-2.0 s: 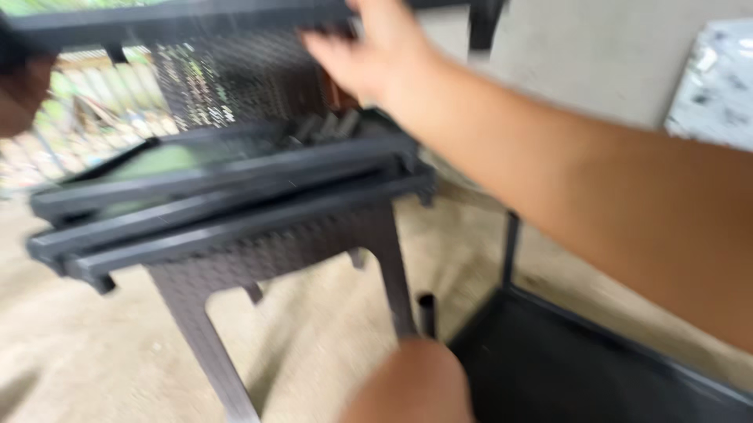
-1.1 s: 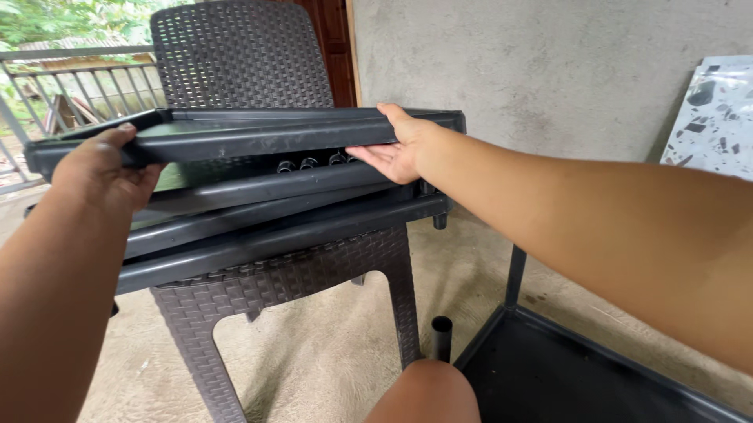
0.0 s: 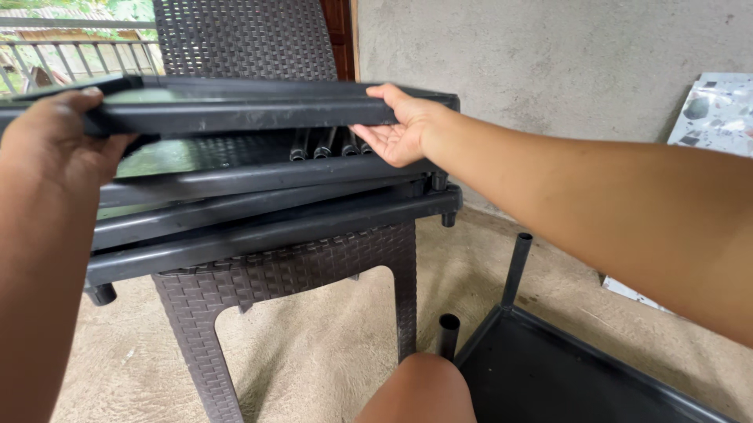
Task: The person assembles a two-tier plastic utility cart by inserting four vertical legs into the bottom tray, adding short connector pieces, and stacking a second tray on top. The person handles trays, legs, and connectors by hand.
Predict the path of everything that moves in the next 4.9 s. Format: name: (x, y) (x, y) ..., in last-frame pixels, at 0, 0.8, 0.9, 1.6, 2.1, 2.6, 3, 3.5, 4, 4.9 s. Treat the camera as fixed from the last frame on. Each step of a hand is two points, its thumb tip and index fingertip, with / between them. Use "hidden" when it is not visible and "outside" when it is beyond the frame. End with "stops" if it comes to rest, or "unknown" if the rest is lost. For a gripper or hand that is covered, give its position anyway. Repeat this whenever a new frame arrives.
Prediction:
black plastic tray: (235, 103) (229, 112) (232, 116) (166, 94) stops
long black tube: (448, 338) (448, 338) (448, 338) (448, 338) (448, 338) (448, 338) (478, 367) stops
left hand: (100, 100)/(109, 112) (101, 94)/(115, 108) (98, 98)/(117, 118) (470, 303)/(459, 293) (487, 411)/(465, 401) (494, 408)/(469, 403) (497, 409)/(474, 405) (500, 420)/(477, 403) stops
right hand: (367, 87)/(358, 112) (390, 81)/(367, 127) (391, 83)/(366, 134) (551, 268)/(539, 284) outside outside outside outside outside outside

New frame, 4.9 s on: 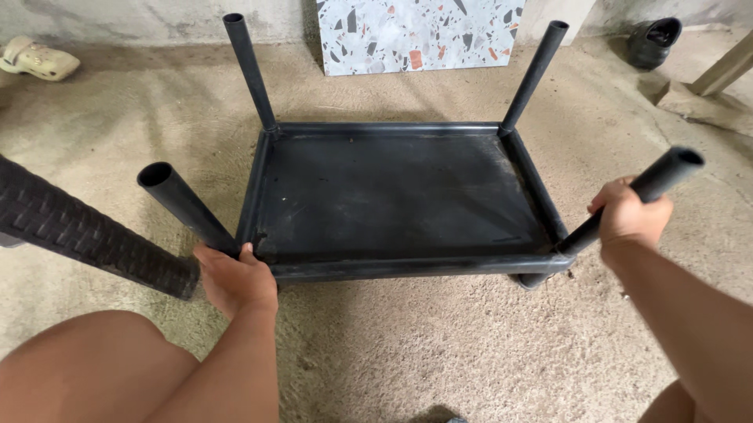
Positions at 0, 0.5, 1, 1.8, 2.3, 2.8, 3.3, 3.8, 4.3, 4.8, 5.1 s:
long black tube: (192, 211) (189, 212) (189, 210) outside hidden hidden hidden hidden hidden hidden hidden
long black tube: (629, 202) (610, 210) (630, 153) (311, 71) hidden hidden hidden hidden hidden hidden hidden
left hand: (245, 248)/(214, 249) (241, 246)/(209, 246) (236, 250)/(204, 247) (150, 4)/(163, 32) unknown
right hand: (602, 194)/(610, 191) (580, 199)/(621, 217) (607, 144)/(630, 133) outside/(310, 31) unknown

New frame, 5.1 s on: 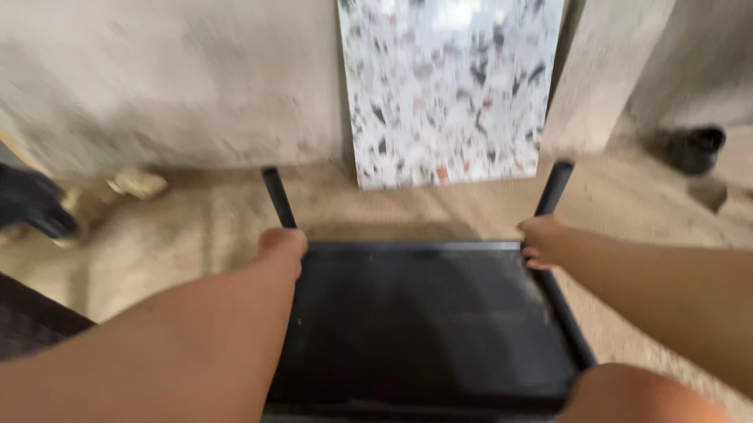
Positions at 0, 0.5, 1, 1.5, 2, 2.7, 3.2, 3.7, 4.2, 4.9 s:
long black tube: (281, 202) (294, 205) (301, 204) (302, 209) (299, 208) (297, 208) (299, 206) (298, 204) (304, 208) (314, 196)
long black tube: (549, 202) (527, 213) (521, 215) (524, 225) (531, 214) (531, 220) (532, 224) (535, 223) (527, 213) (495, 210)
left hand: (292, 240)/(290, 248) (311, 234)/(303, 236) (317, 231)/(302, 234) (320, 235)/(303, 232) (319, 234)/(302, 233) (316, 235)/(299, 233) (315, 235)/(299, 233) (318, 235)/(297, 225) (323, 238)/(303, 229) (339, 229)/(322, 223)
right hand: (519, 225)/(525, 230) (531, 231)/(554, 225) (530, 220)/(542, 225) (530, 224)/(541, 214) (536, 198)/(547, 208) (534, 228)/(555, 229) (535, 240)/(542, 227) (545, 232)/(538, 217) (541, 204)/(545, 192) (486, 211)/(481, 200)

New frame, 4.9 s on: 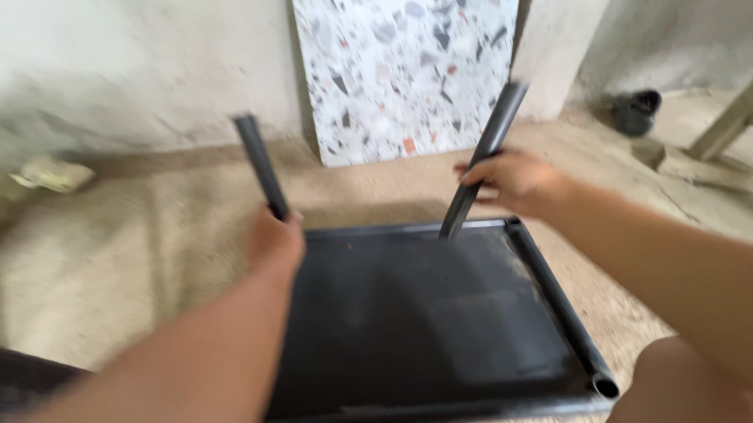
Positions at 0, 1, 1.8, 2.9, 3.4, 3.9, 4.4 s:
long black tube: (264, 170) (313, 226) outside hidden hidden hidden hidden
long black tube: (485, 159) (342, 207) outside hidden hidden hidden hidden
left hand: (297, 212)/(276, 207) (318, 211)/(327, 226) outside/(143, 44) unknown
right hand: (465, 175)/(458, 164) (336, 195)/(339, 209) outside unknown

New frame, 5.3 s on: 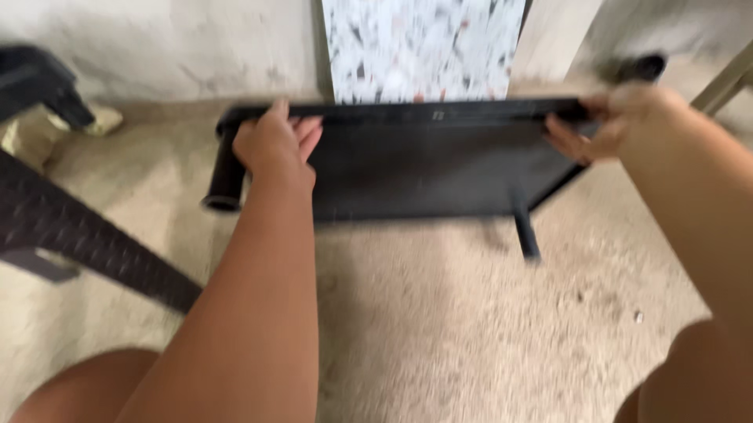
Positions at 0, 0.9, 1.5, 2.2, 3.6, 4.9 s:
black plastic base tray: (418, 159) (421, 236) (421, 241) (409, 246) (459, 235) (459, 235)
short black flared foot: hidden (266, 301) (266, 301) (266, 301) (314, 287) (304, 302)
short black flared foot: (527, 235) (527, 235) (527, 235) (527, 235) (600, 268) (582, 299)
left hand: (281, 102)/(282, 113) (393, 302)/(374, 283) (379, 335)/(380, 330) (372, 325)/(371, 326) (310, 287)/(291, 297) (307, 305)/(292, 299)
right hand: (592, 99)/(575, 114) (506, 137)/(504, 139) (490, 149)/(487, 148) (482, 203)/(480, 201) (597, 272)/(619, 278) (410, 347)/(366, 311)

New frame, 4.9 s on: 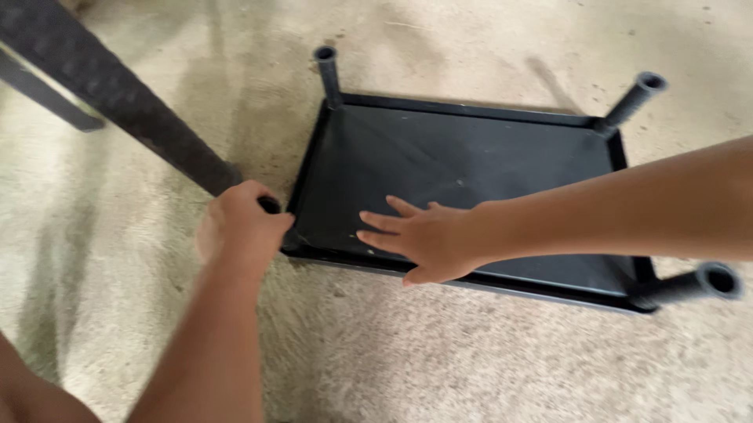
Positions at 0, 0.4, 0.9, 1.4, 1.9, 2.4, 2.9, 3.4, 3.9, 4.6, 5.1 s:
short black flared foot: (273, 214) (269, 173) (451, 200) (426, 194) stops
short black flared foot: (694, 284) (694, 284) (694, 284) (719, 222) (646, 143) (524, 192) stops
short black flared foot: (633, 100) (633, 100) (633, 100) (633, 100) (633, 100) (633, 100) (652, 47) (651, 44) outside (509, 131) (511, 134)
left hand: (290, 219)/(274, 209) (266, 157)/(258, 162) (452, 216)/(442, 184) (530, 249)/(527, 217) (526, 249)/(525, 215) (530, 253)/(529, 218) (526, 253)/(527, 217) (527, 253)/(528, 216) (520, 250)/(523, 216) (482, 127)/(462, 140) (355, 28)/(351, 7)
right hand: (406, 284)/(362, 236) (390, 286)/(364, 238) (702, 220)/outside (691, 245)/(701, 246) (630, 159)/(630, 167) (571, 127)/(627, 97) (635, 42)/(675, 57) (632, 41)/(652, 39) (669, 32)/(666, 23) (502, 159)/(525, 136) (503, 158)/(531, 140)

